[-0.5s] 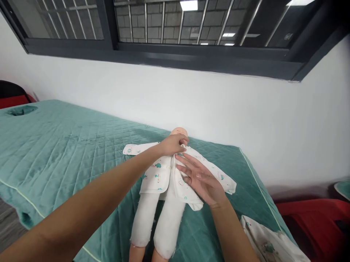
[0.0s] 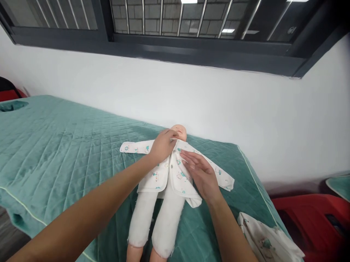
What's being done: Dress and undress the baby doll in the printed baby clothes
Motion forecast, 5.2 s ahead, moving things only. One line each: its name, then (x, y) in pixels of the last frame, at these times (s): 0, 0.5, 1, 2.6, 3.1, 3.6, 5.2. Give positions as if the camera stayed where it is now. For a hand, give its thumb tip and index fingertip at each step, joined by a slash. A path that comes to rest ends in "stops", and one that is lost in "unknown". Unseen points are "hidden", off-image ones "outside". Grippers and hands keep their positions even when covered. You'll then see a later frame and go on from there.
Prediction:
baby doll: (167, 180) (167, 180) (167, 180) (167, 180) (169, 179) (178, 174) (176, 177)
printed baby shirt: (171, 169) (166, 169) (171, 166) (169, 172) (169, 168) (179, 160) hidden
left hand: (174, 140)/(179, 138) (142, 183)/(146, 176) unknown
right hand: (191, 164)/(188, 154) (173, 182)/(174, 160) (188, 201)/(192, 188) unknown

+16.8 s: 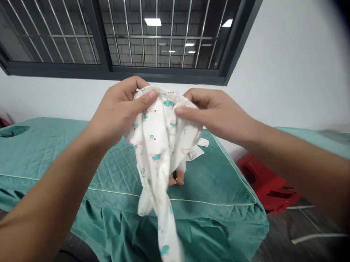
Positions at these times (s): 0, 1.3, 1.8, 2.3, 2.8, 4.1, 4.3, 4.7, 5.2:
printed baby pants: (162, 146) (165, 173) (168, 177) (173, 179) (173, 180) (174, 191) (174, 188) (179, 180) (183, 178)
left hand: (159, 90)/(156, 98) (167, 153)/(169, 151) (167, 159)/(169, 157) (174, 167)/(177, 160) (173, 171)/(178, 164) (182, 176)/(181, 176) (186, 173)/(185, 173) (186, 161)/(186, 161) (190, 160)/(190, 155)
right hand: (175, 109)/(181, 114) (169, 159)/(170, 164) (171, 170)/(165, 164) (172, 150)/(169, 151) (176, 151)/(170, 151) (184, 176)/(184, 174) (189, 174)/(189, 172) (192, 163)/(192, 163) (194, 162)/(191, 158)

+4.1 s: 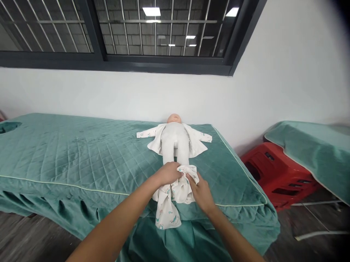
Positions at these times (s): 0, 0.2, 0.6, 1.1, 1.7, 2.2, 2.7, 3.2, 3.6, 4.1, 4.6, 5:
printed baby pants: (175, 191) (176, 186) (180, 177) (186, 173) (183, 166) (180, 164) (181, 161) (180, 160) (178, 161) (180, 158) (181, 160) (184, 168)
left hand: (184, 174)/(184, 175) (189, 171)/(188, 171) (189, 157)/(189, 157) (193, 157)/(194, 152) (186, 148)/(184, 145) (173, 144)/(172, 144) (179, 149)/(177, 149) (177, 145)/(176, 145) (171, 142)/(170, 143) (179, 152)/(178, 147) (176, 145)/(175, 145) (178, 160)/(180, 160)
right hand: (187, 175)/(186, 172) (192, 172)/(192, 170) (196, 160)/(196, 159) (197, 159)/(194, 154) (192, 146)/(191, 144) (174, 152)/(171, 147) (180, 140)/(183, 142) (177, 141)/(175, 142) (173, 151)/(170, 148) (179, 138)/(177, 140) (177, 150)/(172, 148) (176, 157)/(175, 156)

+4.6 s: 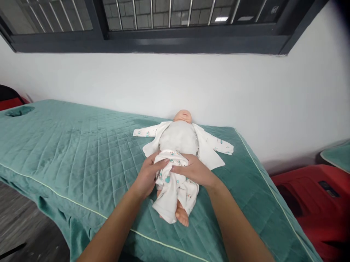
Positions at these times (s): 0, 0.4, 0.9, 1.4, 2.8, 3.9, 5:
printed baby pants: (175, 183) (176, 200) (165, 205) (167, 202) (171, 179) (173, 175) (173, 179)
left hand: (171, 160)/(172, 157) (164, 191)/(171, 186) (153, 213)/(152, 209) (152, 197)/(151, 204) (160, 146)/(161, 143) (158, 145)/(161, 145) (164, 149)/(167, 151)
right hand: (171, 167)/(166, 160) (169, 177)/(169, 174) (166, 184)/(168, 182) (163, 185)/(170, 181) (171, 156)/(170, 155) (188, 148)/(186, 151) (186, 161)/(191, 160)

